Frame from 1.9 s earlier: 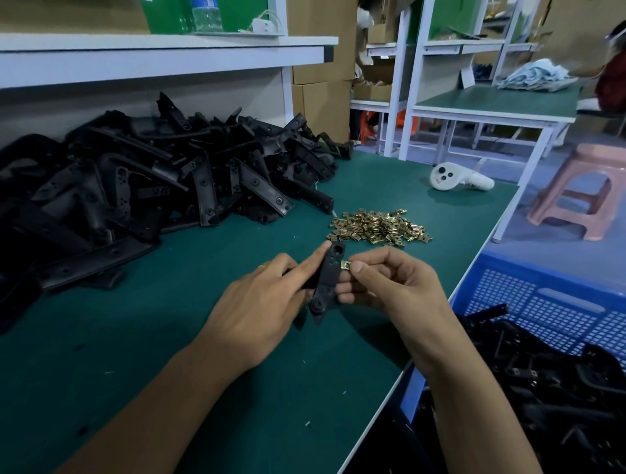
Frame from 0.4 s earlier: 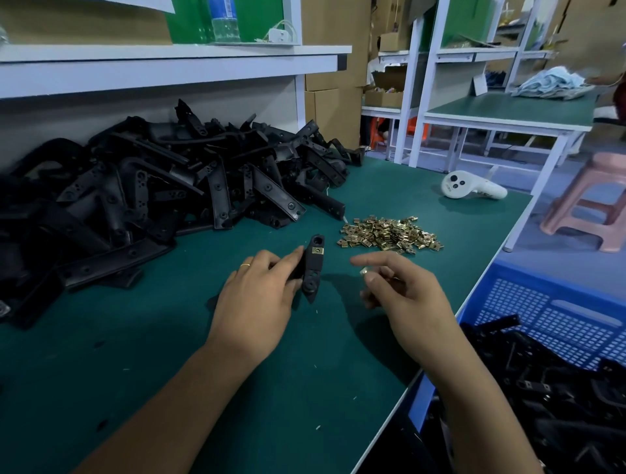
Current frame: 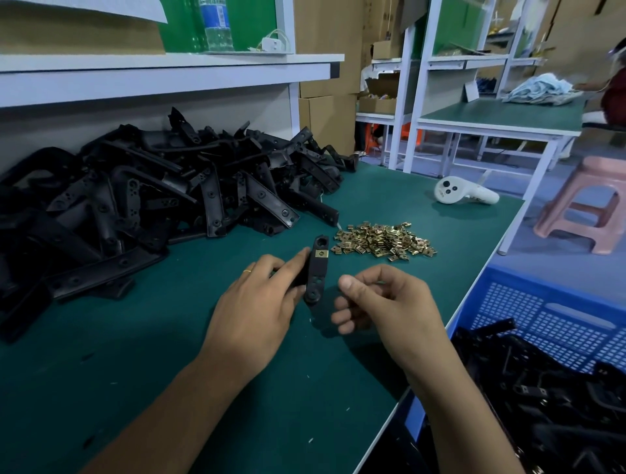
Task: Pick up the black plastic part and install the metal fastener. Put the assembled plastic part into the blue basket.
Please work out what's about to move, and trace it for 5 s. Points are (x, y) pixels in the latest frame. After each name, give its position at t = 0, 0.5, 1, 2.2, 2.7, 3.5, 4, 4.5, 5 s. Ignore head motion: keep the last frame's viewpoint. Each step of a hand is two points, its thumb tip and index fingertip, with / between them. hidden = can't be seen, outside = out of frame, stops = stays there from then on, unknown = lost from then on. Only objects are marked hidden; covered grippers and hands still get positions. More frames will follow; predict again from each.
black plastic part: (270, 202) (270, 202) (270, 202) (270, 202) (266, 189) (294, 274) (320, 292) (325, 296) (326, 296)
brass metal fastener: (345, 282) (330, 285) (320, 289) hidden hidden hidden hidden hidden hidden
brass metal fastener: hidden hidden hidden hidden hidden hidden (373, 270) (349, 279) (349, 281)
left hand: (298, 284)/(304, 243) (297, 287)/(305, 245) (296, 287)/(306, 247) (283, 238)/(277, 207) (287, 225)/(271, 217) (279, 289)/(275, 265) (308, 316)/(324, 256) stops
right hand: (344, 280)/(350, 292) (338, 279)/(333, 296) (328, 281)/(331, 300) (399, 278)/(391, 267) (393, 283)/(378, 270) (397, 302)/(387, 293) (377, 273)/(374, 275) (350, 292)/(360, 286) (351, 290)/(360, 283)

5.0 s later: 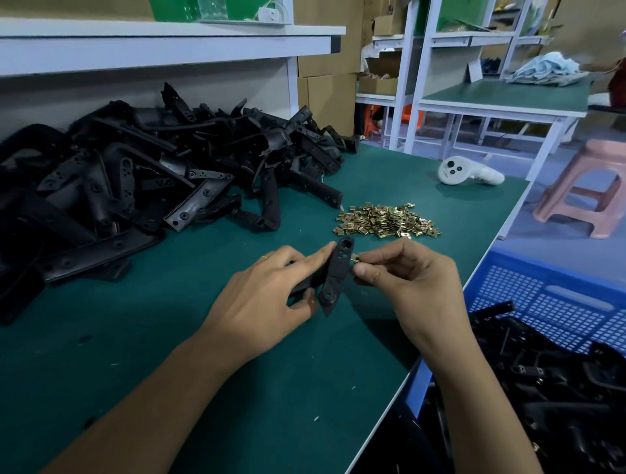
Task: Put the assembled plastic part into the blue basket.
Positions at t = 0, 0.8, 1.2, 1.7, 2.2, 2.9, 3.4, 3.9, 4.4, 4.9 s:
black plastic part: (331, 275) (331, 277) (341, 281) (343, 279) (334, 273) (331, 274) (330, 272) (331, 272) (328, 271) (320, 258)
brass metal fastener: (354, 260) (352, 261) (357, 263) (359, 261) (341, 256) (340, 258) (339, 258) (339, 257) (337, 255) (327, 238)
left hand: (314, 294)/(330, 236) (314, 297)/(333, 240) (310, 287)/(332, 237) (313, 286)/(333, 235) (303, 286)/(322, 235) (307, 278)/(316, 240) (308, 277)/(316, 240) (308, 276)/(316, 239) (309, 277)/(315, 238) (303, 266)/(300, 222)
right hand: (356, 269)/(365, 263) (357, 276)/(359, 271) (367, 270)/(369, 260) (363, 261)/(377, 260) (350, 276)/(351, 257) (405, 254)/(406, 241) (401, 255)/(386, 243) (390, 266)/(381, 257) (365, 269)/(366, 271) (344, 262)/(336, 261)

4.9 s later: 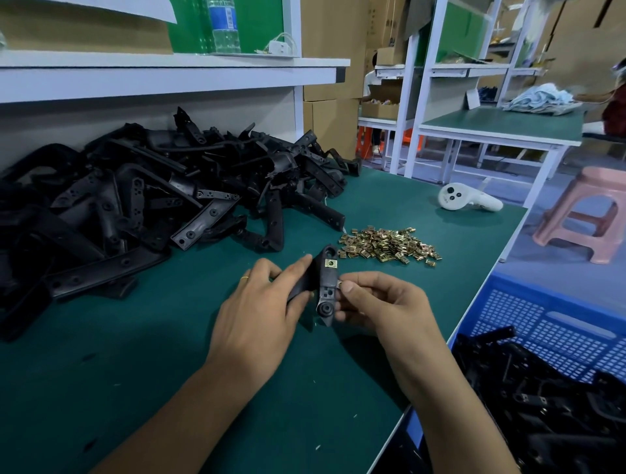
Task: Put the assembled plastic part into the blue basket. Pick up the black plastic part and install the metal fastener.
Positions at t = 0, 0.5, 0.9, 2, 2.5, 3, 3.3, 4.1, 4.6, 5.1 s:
black plastic part: (324, 283) (321, 280) (324, 280) (537, 201) hidden hidden hidden hidden hidden hidden
black plastic part: (275, 226) (275, 226) (275, 226) (275, 226) (275, 226) (270, 200) (278, 209) (271, 229) (301, 290) (310, 286)
left hand: (307, 289)/(305, 246) (303, 288)/(304, 247) (302, 292)/(312, 256) (259, 251)/(259, 235) (279, 267)/(281, 269) (275, 249)/(254, 210) (276, 253)/(262, 211) (289, 257)/(276, 255) (299, 299)/(302, 264) (298, 292)/(299, 243)
right hand: (347, 287)/(340, 286) (343, 292)/(335, 294) (342, 294)/(340, 296) (516, 263)/(515, 252) (406, 279)/(395, 284) (387, 283)/(380, 285) (384, 283)/(378, 284) (379, 276)/(382, 254) (379, 293)/(377, 286) (389, 284)/(389, 279)

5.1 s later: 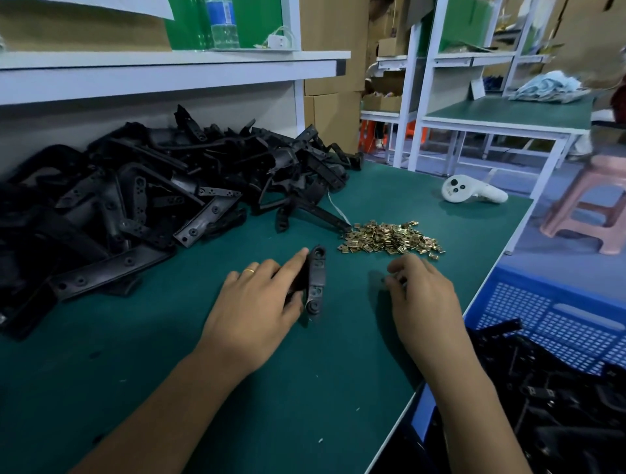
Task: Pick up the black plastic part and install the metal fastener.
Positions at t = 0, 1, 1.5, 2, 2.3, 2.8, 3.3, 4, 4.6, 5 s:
black plastic part: (312, 281) (310, 283) (311, 284) (317, 288) (318, 290) (318, 297) (322, 305) (323, 297) (322, 296) (315, 281)
brass metal fastener: hidden hidden hidden (343, 286) (341, 276) (344, 279) (339, 286) (336, 280) (334, 278) (324, 262)
left hand: (300, 287)/(300, 238) (300, 291)/(300, 246) (301, 291)/(301, 246) (309, 299)/(314, 248) (312, 308)/(318, 254) (312, 319)/(330, 267) (313, 321)/(320, 320) (310, 300)/(315, 255) (305, 298)/(311, 254) (300, 288)/(301, 242)
right hand: (392, 278)/(391, 273) (361, 292)/(363, 286) (364, 310)/(377, 308) (350, 291)/(348, 277) (343, 287)/(354, 264) (356, 284)/(355, 259) (349, 285)/(343, 272) (421, 276)/(435, 266) (414, 295)/(389, 280) (355, 282)/(355, 279)

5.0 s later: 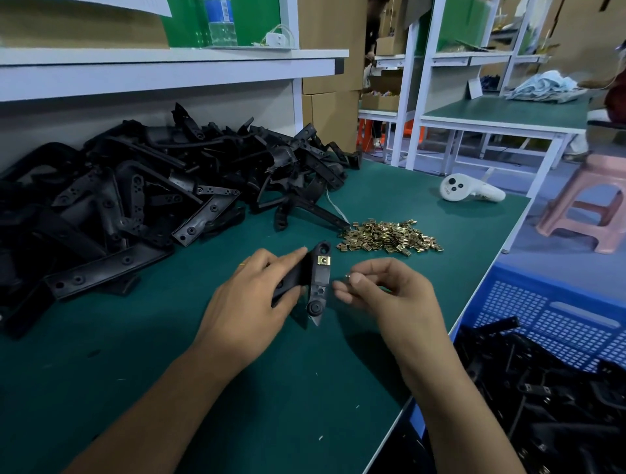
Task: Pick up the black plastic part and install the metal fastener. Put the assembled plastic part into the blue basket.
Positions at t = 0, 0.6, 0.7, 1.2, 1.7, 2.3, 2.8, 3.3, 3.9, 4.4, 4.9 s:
black plastic part: (314, 280) (307, 272) (311, 276) (308, 277) (330, 275) (529, 241) hidden hidden hidden hidden hidden
black plastic part: (105, 270) (105, 270) (105, 270) (105, 270) (105, 270) (105, 270) (105, 270) (76, 244) (220, 252) (336, 298) (336, 284)
brass metal fastener: (324, 260) (315, 250) (320, 255) (317, 255) (340, 259) hidden hidden hidden hidden hidden hidden
brass metal fastener: (347, 279) (323, 286) (328, 281) (318, 288) hidden hidden hidden hidden hidden hidden hidden
left hand: (299, 286)/(300, 240) (291, 280)/(293, 233) (294, 284)/(296, 235) (289, 283)/(298, 237) (306, 279)/(312, 235) (277, 256)/(266, 232) (214, 267)/(190, 243) (173, 272)/(123, 261) (220, 275)/(214, 260) (332, 310)/(323, 263) (309, 297)/(323, 266)
right hand: (354, 280)/(354, 277) (330, 288)/(331, 285) (333, 283)/(333, 282) (324, 290)/(334, 289) (322, 284)/(331, 285) (436, 255)/(422, 241) (361, 276)/(349, 285) (385, 277)/(390, 273) (387, 281)/(407, 265) (389, 277)/(392, 262) (396, 277)/(397, 279)

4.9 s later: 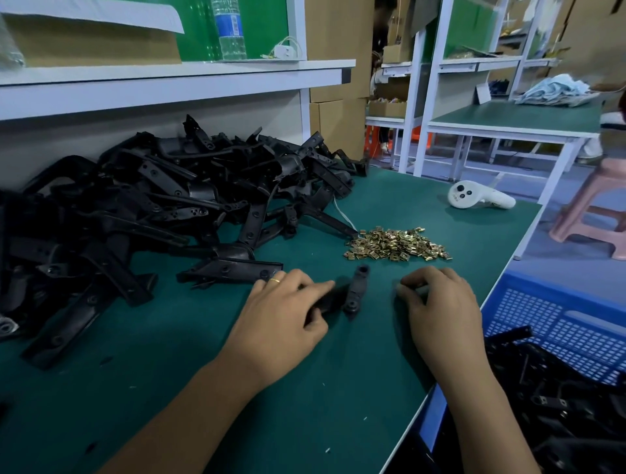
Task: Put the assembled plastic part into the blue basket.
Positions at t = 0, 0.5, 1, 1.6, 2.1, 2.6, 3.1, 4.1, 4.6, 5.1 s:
black plastic part: (343, 293) (332, 288) (341, 290) (343, 294) (346, 301) (343, 322) (336, 296) (335, 294) (334, 286) (326, 279)
brass metal fastener: hidden hidden (380, 273) (368, 280) (367, 284) (365, 299) (356, 282) (355, 279) (352, 272) (342, 260)
brass metal fastener: hidden hidden hidden hidden hidden hidden hidden hidden (374, 284) (350, 290)
left hand: (316, 306)/(330, 274) (321, 300)/(316, 272) (322, 304)/(324, 270) (322, 305)/(336, 261) (324, 310)/(346, 270) (335, 334)/(361, 299) (321, 308)/(331, 269) (319, 306)/(328, 269) (319, 302)/(324, 263) (310, 294)/(315, 252)
right hand: (404, 286)/(405, 288) (382, 297)/(385, 291) (385, 279)/(381, 281) (377, 284)/(373, 285) (375, 289)/(373, 289) (372, 302)/(365, 283) (399, 278)/(394, 254) (411, 294)/(402, 290) (379, 290)/(376, 276) (357, 283)/(350, 295)

